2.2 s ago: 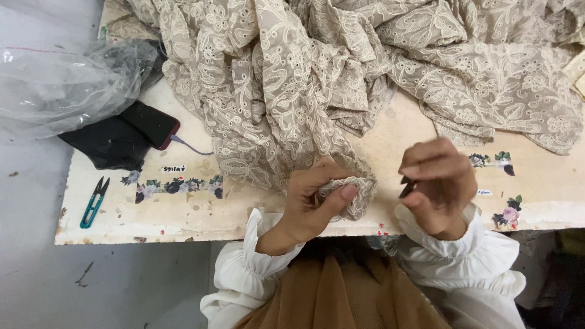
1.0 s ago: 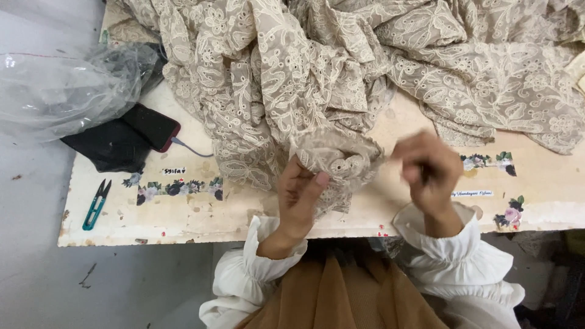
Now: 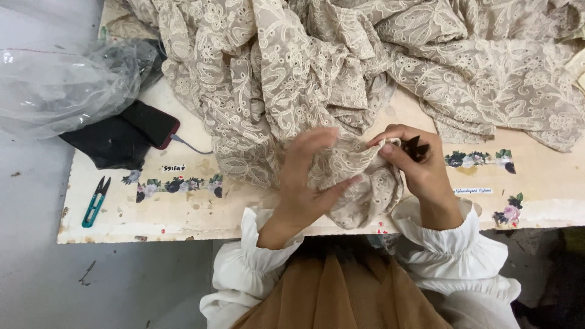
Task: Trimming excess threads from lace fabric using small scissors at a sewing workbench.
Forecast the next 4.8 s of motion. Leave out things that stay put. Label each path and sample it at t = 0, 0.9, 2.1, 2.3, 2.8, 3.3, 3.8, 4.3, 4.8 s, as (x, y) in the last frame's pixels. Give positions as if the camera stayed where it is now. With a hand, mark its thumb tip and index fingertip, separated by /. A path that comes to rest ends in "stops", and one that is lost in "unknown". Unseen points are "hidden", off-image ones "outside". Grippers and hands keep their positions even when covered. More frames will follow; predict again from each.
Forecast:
beige lace garment: (282, 91) (280, 95) (280, 98) (280, 97) (275, 94) (277, 99) stops
dark thread snips: (414, 149) (412, 163) (443, 174) (440, 170) (416, 200) (467, 151) (461, 146) (481, 118) (500, 138)
left hand: (359, 175)/(336, 140) (324, 158)/(325, 162) (302, 165)/(300, 154) (310, 170)/(310, 165) (312, 157)/(292, 127) (317, 164)/(310, 168) (318, 167)/(306, 150) (310, 174)/(308, 165) (303, 174)/(305, 175)
right hand: (374, 146)/(368, 143) (371, 158)/(373, 149) (423, 154)/(436, 149) (420, 151)/(433, 148) (384, 191)/(400, 173) (430, 146)/(426, 153) (431, 134)/(429, 144) (456, 101)/(460, 113) (469, 111)/(469, 114)

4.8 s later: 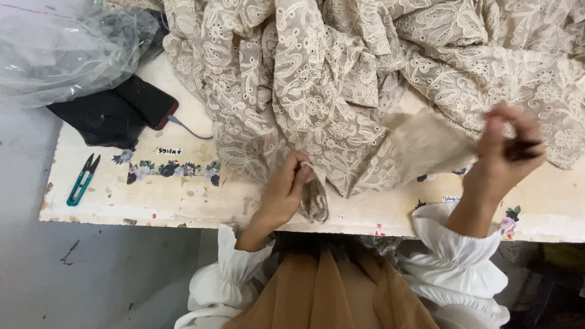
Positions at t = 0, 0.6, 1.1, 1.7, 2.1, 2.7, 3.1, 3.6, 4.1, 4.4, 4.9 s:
beige lace garment: (292, 87) (299, 86) (303, 86) (314, 82) (316, 80) (317, 82) (328, 79) (323, 77) (329, 76) (339, 71) (340, 71)
dark thread snips: (521, 149) (389, 176) (399, 169) (379, 182) (418, 170) (379, 201) (404, 189) (406, 170) (408, 170) (390, 167) (386, 163)
left hand: (309, 168)/(311, 169) (320, 176)/(320, 166) (311, 161)/(304, 152) (335, 172)/(333, 162) (283, 173)/(289, 169) (320, 165)/(314, 169) (367, 186)/(360, 175) (359, 181)/(359, 170) (356, 175)/(374, 166) (353, 172)/(365, 150) (359, 170)/(370, 148)
right hand: (492, 118)/(492, 121) (358, 169)/(355, 160) (363, 162)/(362, 152) (351, 167)/(355, 150) (403, 140)/(402, 142) (367, 170)/(366, 171) (368, 178)/(365, 177) (374, 163)/(372, 169) (375, 163)/(373, 157) (378, 171)/(378, 156) (369, 163)/(369, 158)

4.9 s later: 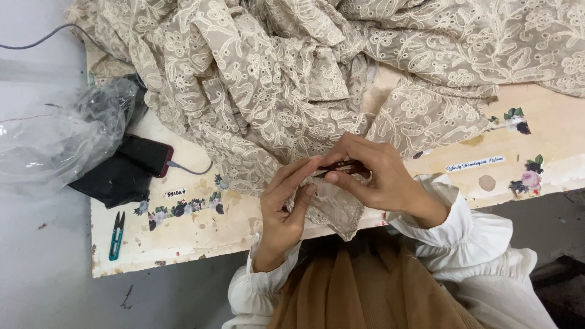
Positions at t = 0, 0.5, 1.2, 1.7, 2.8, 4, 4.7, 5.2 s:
beige lace garment: (263, 97) (268, 95) (270, 94) (263, 95) (262, 96) (263, 103) (259, 112) (255, 111)
dark thread snips: (340, 168) (348, 165) (353, 194) (367, 183) (357, 204) (353, 197) (352, 197) (348, 173)
left hand: (315, 182)/(316, 160) (319, 184)/(322, 162) (305, 180)/(283, 156) (300, 174)/(280, 158) (306, 179)/(287, 165) (309, 174)/(306, 164) (328, 197)/(326, 188) (311, 183)/(317, 188)
right hand: (323, 173)/(322, 167) (327, 170)/(328, 167) (324, 187)/(327, 178) (336, 185)/(337, 184) (327, 182)/(328, 183) (321, 186)/(323, 181) (317, 192)/(325, 189) (339, 184)/(341, 156)

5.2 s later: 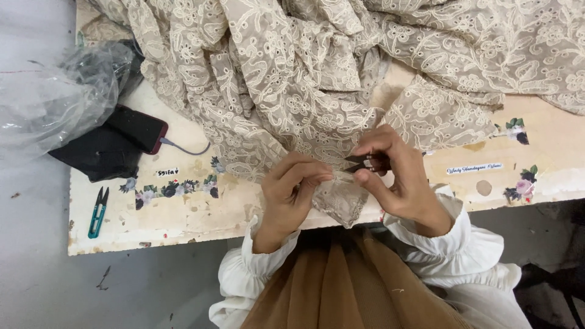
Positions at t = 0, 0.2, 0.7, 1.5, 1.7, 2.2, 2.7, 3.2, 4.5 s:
beige lace garment: (276, 88) (277, 87) (271, 91) (271, 91) (269, 92) (267, 92) (270, 92) (264, 97) (258, 87)
dark thread snips: (364, 163) (359, 171) (342, 179) (370, 173) (371, 170) (391, 136) (384, 188) (407, 161) (372, 175)
left hand: (326, 169)/(332, 175) (323, 168)/(329, 172) (321, 167)/(329, 168) (312, 160)/(316, 158) (308, 159)/(312, 156) (301, 163)/(299, 171) (249, 166)/(249, 154) (267, 190)/(269, 194) (310, 181)/(310, 172)
right hand: (353, 173)/(357, 146) (346, 178)/(344, 164) (333, 179)/(333, 175) (336, 177)/(336, 176) (346, 181)/(344, 179) (358, 128)/(365, 123) (347, 187)/(352, 181) (381, 146)/(381, 154) (331, 173)/(335, 166)

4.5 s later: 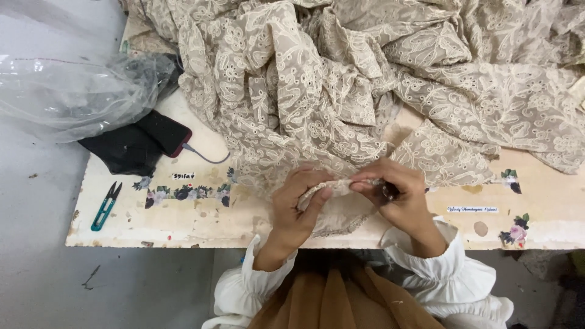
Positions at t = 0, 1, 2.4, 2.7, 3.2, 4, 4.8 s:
beige lace garment: (297, 102) (298, 111) (297, 108) (302, 101) (299, 115) (293, 119) (287, 115)
dark thread snips: (388, 190) (394, 185) (381, 186) (398, 180) (433, 187) (448, 232) (418, 223)
left hand: (332, 189)/(332, 181) (321, 199)/(330, 216) (288, 173)/(287, 154) (306, 181)/(323, 182) (305, 192)/(293, 200) (270, 216)/(277, 239) (329, 226)/(335, 216)
right hand: (351, 185)/(355, 180) (360, 181)/(359, 188) (354, 184)/(352, 181) (367, 172)/(364, 172) (403, 188)/(403, 195) (413, 192)/(412, 207) (395, 201)/(388, 215)

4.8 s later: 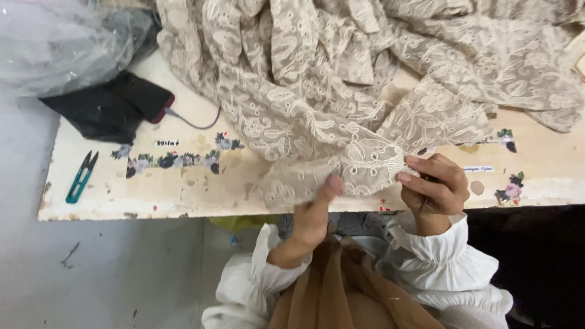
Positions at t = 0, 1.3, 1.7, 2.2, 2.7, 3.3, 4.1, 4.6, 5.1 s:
beige lace garment: (288, 73) (285, 80) (278, 82) (277, 89) (280, 79) (282, 76) (276, 83) (270, 82) (267, 62)
dark thread snips: (428, 183) (433, 155) (444, 182) (454, 184) (470, 163) (448, 155) (449, 150) (499, 142) (351, 122)
left hand: (333, 193)/(337, 185) (253, 162)/(212, 135) (351, 180)/(346, 147) (335, 160)/(339, 150) (325, 153)/(305, 148) (327, 169)/(328, 156) (319, 161)/(321, 154) (294, 145)/(306, 147) (257, 145)/(257, 133)
right hand: (403, 162)/(395, 178) (416, 139)/(429, 115) (412, 169)/(411, 170) (419, 168)/(452, 144) (455, 158)/(456, 145) (426, 158)/(412, 174) (446, 142)/(422, 148) (490, 131)/(482, 140) (342, 127)/(350, 84)

